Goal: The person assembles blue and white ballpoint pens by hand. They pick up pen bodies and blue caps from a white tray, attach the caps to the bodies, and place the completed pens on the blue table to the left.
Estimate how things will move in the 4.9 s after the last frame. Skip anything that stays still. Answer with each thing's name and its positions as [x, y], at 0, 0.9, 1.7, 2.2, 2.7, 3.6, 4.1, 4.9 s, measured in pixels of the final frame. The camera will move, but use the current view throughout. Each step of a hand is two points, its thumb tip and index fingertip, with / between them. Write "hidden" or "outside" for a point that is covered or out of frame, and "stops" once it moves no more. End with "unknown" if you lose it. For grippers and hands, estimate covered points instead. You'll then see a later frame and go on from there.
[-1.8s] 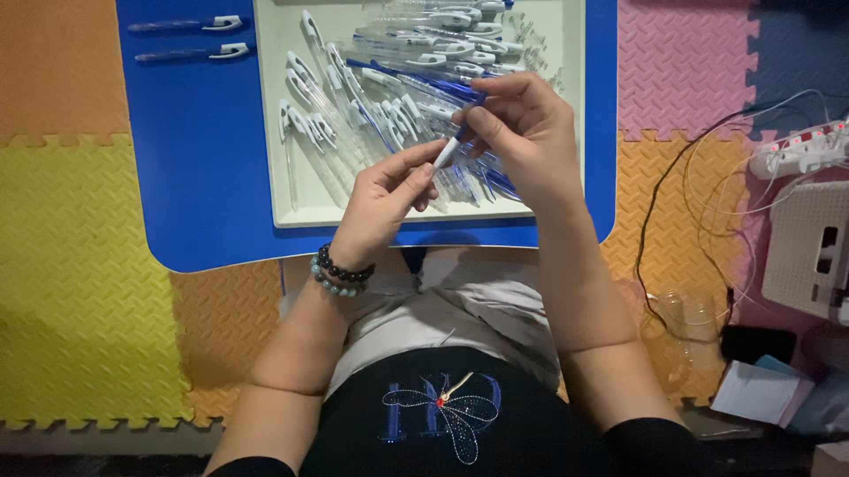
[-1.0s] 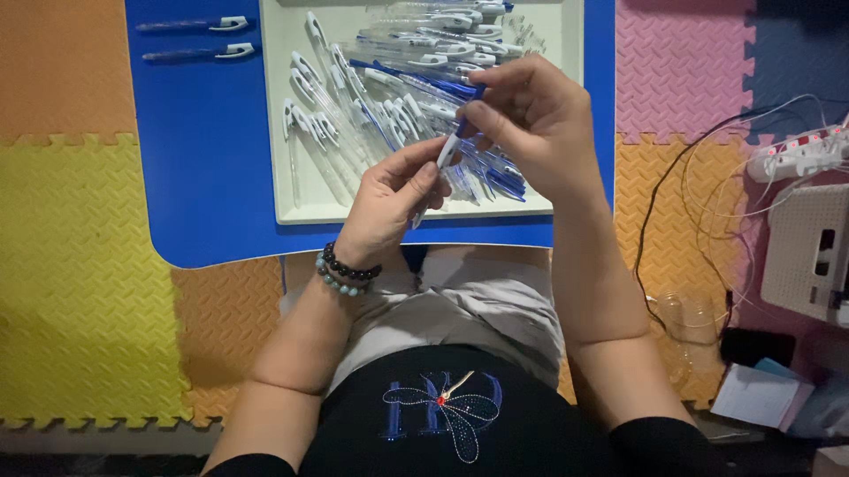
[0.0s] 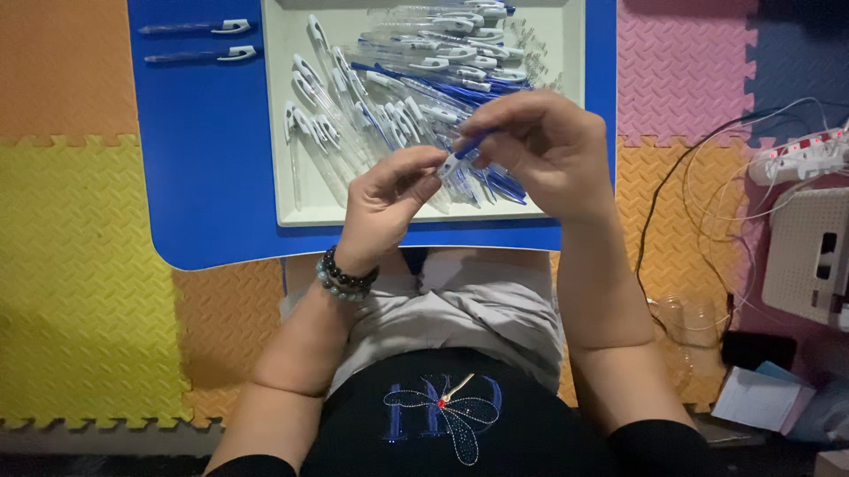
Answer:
blue pen cap: [471, 144] [469, 118] [472, 120] stops
left hand: [437, 181]/[441, 159] [434, 177]/[449, 145] [436, 175]/[449, 144] [439, 175]/[454, 145] stops
right hand: [481, 138]/[480, 120] [469, 111]/[478, 103] [473, 110]/[488, 105] [476, 109]/[490, 106] [479, 106]/[494, 109] [481, 102]/[498, 105] [481, 105]/[495, 102] [483, 99]/[496, 96]

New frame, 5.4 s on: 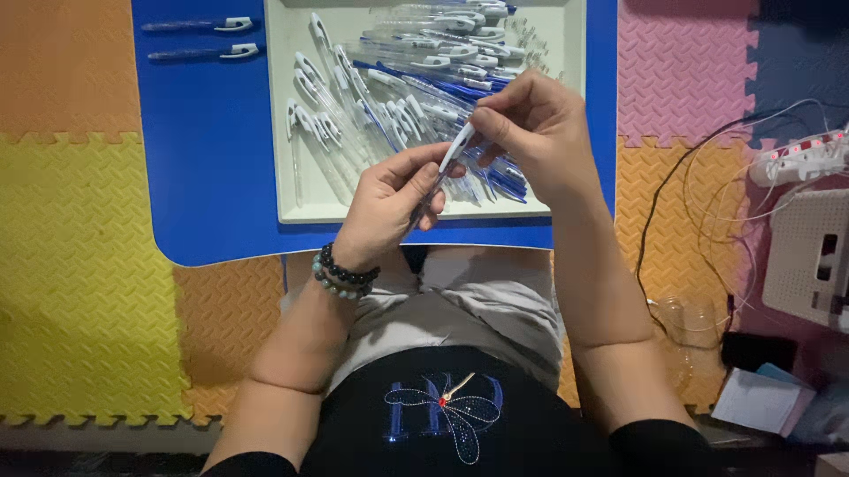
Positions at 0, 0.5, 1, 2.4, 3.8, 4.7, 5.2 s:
clear pen body with white clip: [439, 174] [438, 176] [440, 183] [441, 181] [406, 164] [186, 83] [203, 79]
left hand: [437, 169]/[453, 147] [435, 174]/[453, 150] [438, 173]/[452, 153] [436, 172]/[455, 158] [406, 152]/[419, 130] [208, 81]/[216, 68] [289, 125]/[275, 118]
right hand: [473, 115]/[487, 114] [474, 127]/[483, 132] [473, 128]/[485, 136] [477, 129]/[470, 126] [586, 59]/[583, 54] [569, 102]/[568, 102] [550, 114]/[552, 109]

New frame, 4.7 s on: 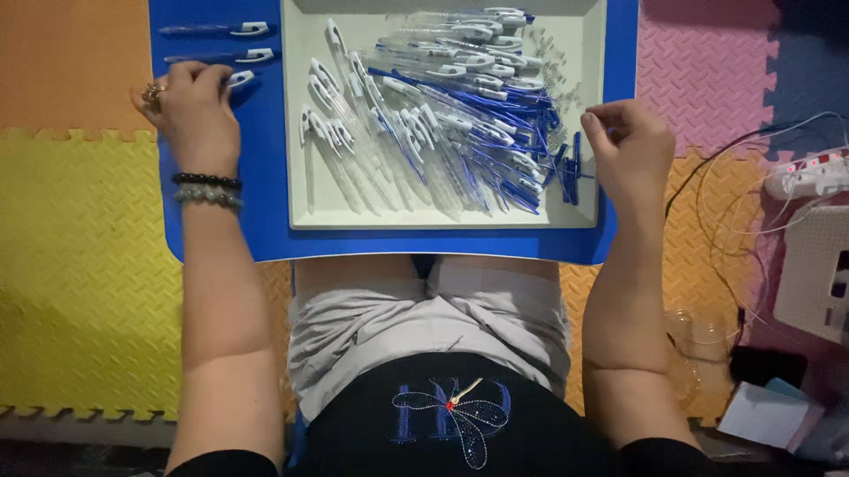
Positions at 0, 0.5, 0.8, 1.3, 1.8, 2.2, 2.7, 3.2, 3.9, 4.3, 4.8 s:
clear pen body with white clip: [202, 89] [220, 87] stops
clear pen body with white clip: [306, 159] [306, 159] [310, 162] [372, 148] [432, 168] [442, 151] [458, 150] [459, 144] [466, 172] [454, 176] [442, 173]
small metal spring: hidden hidden hidden hidden [558, 125] [517, 134] [475, 147] [510, 133] [505, 121] [489, 134] hidden
left hand: [222, 85]/[231, 71] [303, 131]/[289, 124] [319, 164]/[303, 148] [368, 151]/[373, 132] [428, 168]/[437, 153] [461, 166]/[459, 146] [466, 153]/[465, 150] [469, 145]/[469, 142] [460, 170]/[472, 153] [453, 168]/[464, 151] [433, 169]/[445, 147]
right hand: [587, 116]/[586, 116] [567, 128]/[569, 122] [570, 141]/[571, 136] [562, 141]/[567, 132] [560, 131]/[566, 123] [518, 140]/[521, 126] [478, 157]/[480, 144] [510, 136]/[516, 129] [513, 117]/[523, 119] [496, 134]/[497, 128] [497, 147]/[498, 140]

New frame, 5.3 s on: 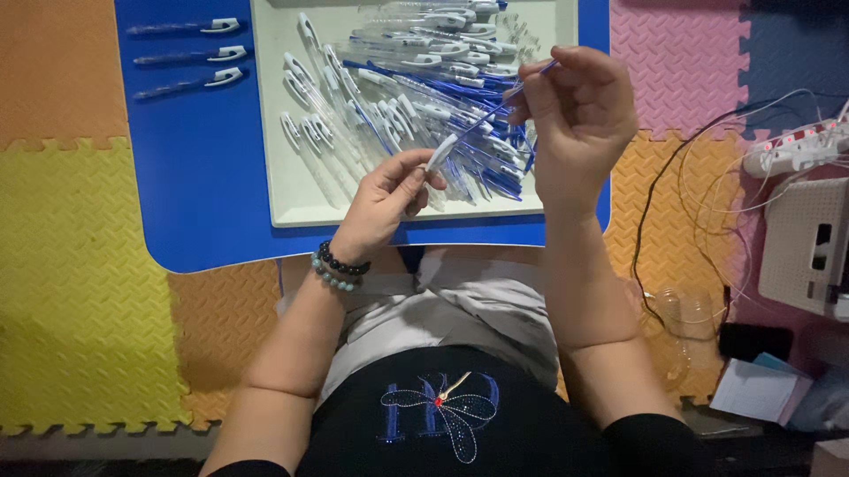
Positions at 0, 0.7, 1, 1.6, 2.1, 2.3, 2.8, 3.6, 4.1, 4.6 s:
clear pen body with white clip: [424, 174] [426, 171] [419, 163] [411, 161] [407, 161] [406, 157] [412, 133] [432, 166] stops
thin blue ink refill: [501, 105] [455, 124] hidden hidden hidden hidden hidden hidden hidden hidden
blue pen cap: hidden hidden hidden hidden [511, 103] [524, 96] [454, 138] [490, 112] [478, 119] [477, 126]
left hand: [421, 174]/[438, 156] [425, 168]/[442, 146] [416, 165]/[430, 146] [408, 161]/[420, 141] [404, 160]/[416, 138] [403, 160]/[416, 137] [430, 141]/[431, 126] [434, 170]/[451, 165] stops
right hand: [531, 74]/[558, 58] [463, 117]/[462, 111] [521, 89]/[519, 81] [532, 94]/[535, 92] [513, 98]/[517, 101] [529, 100]/[528, 89] [471, 144]/[475, 131] [494, 94]/[503, 75] [480, 104]/[482, 87] [477, 104]/[499, 108]

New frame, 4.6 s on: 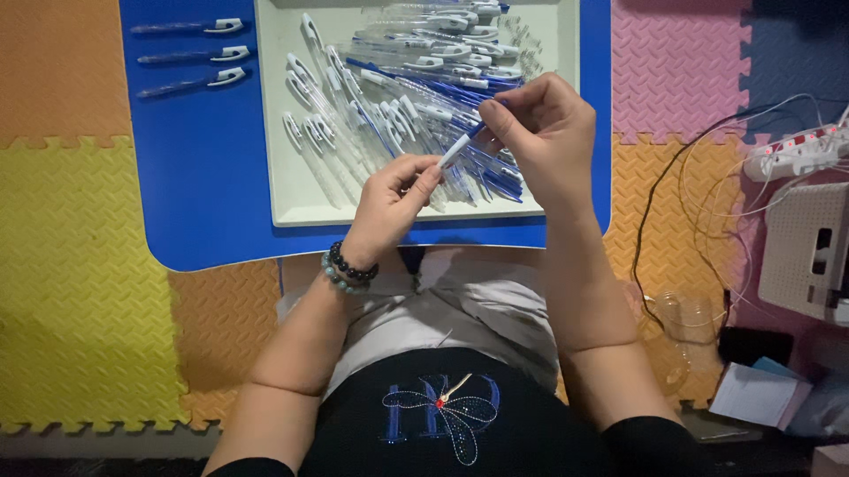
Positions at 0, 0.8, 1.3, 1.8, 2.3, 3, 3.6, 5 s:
clear pen body with white clip: [434, 170] [435, 168] [435, 169] [435, 170] [435, 170] [434, 169] [434, 173] [202, 106]
left hand: [436, 171]/[448, 164] [436, 169]/[453, 169] [435, 169]/[455, 164] [433, 166]/[450, 163] [432, 167]/[447, 163] [430, 167]/[446, 165] [432, 166]/[449, 167] [330, 131]/[313, 119]
right hand: [479, 105]/[502, 109] [472, 115]/[479, 101] [474, 120]/[467, 118] [471, 130]/[468, 125] [465, 128]/[469, 130] [465, 127]/[468, 130] [469, 129]/[459, 123] [498, 159]/[496, 152]

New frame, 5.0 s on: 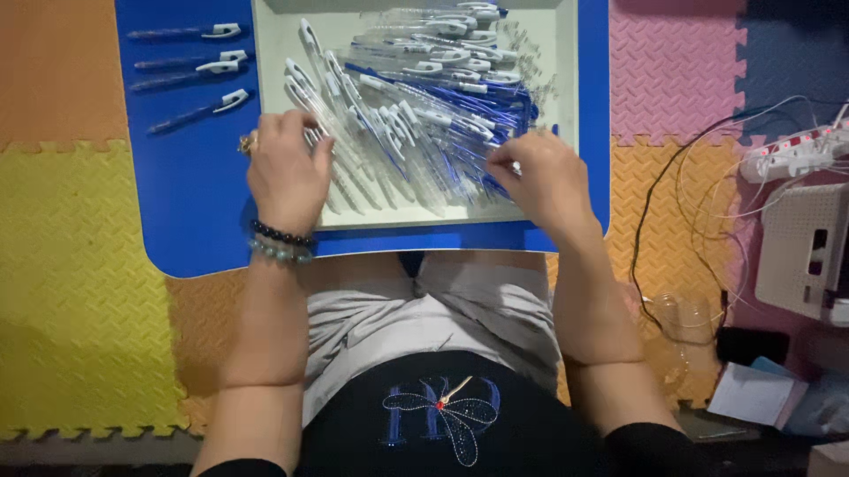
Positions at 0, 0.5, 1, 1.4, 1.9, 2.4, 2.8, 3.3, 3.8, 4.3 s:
clear pen body with white clip: hidden [308, 164] [299, 156] [383, 170] [428, 182] [425, 183] [423, 184] [392, 171] [350, 153] [397, 176]
small metal spring: hidden hidden [539, 96] [523, 100] [459, 130] [454, 135] [448, 140] hidden hidden hidden
thin blue ink refill: hidden hidden hidden hidden hidden hidden hidden hidden [452, 168] [513, 116]
left hand: [328, 137]/[312, 125] [312, 153]/[287, 116] [304, 150]/[286, 112] [383, 154]/[391, 130] [430, 173]/[445, 149] [427, 174]/[442, 150] [425, 172]/[437, 148] [393, 158]/[404, 132] [344, 139]/[350, 114] [401, 168]/[412, 143]
right hand: [497, 164]/[496, 157] [561, 101]/[559, 103] [539, 102]/[542, 91] [524, 105]/[521, 91] [464, 128]/[472, 121] [457, 134]/[467, 124] [455, 141]/[456, 133] [471, 164]/[469, 155] [460, 183]/[454, 161] [536, 109]/[561, 95]

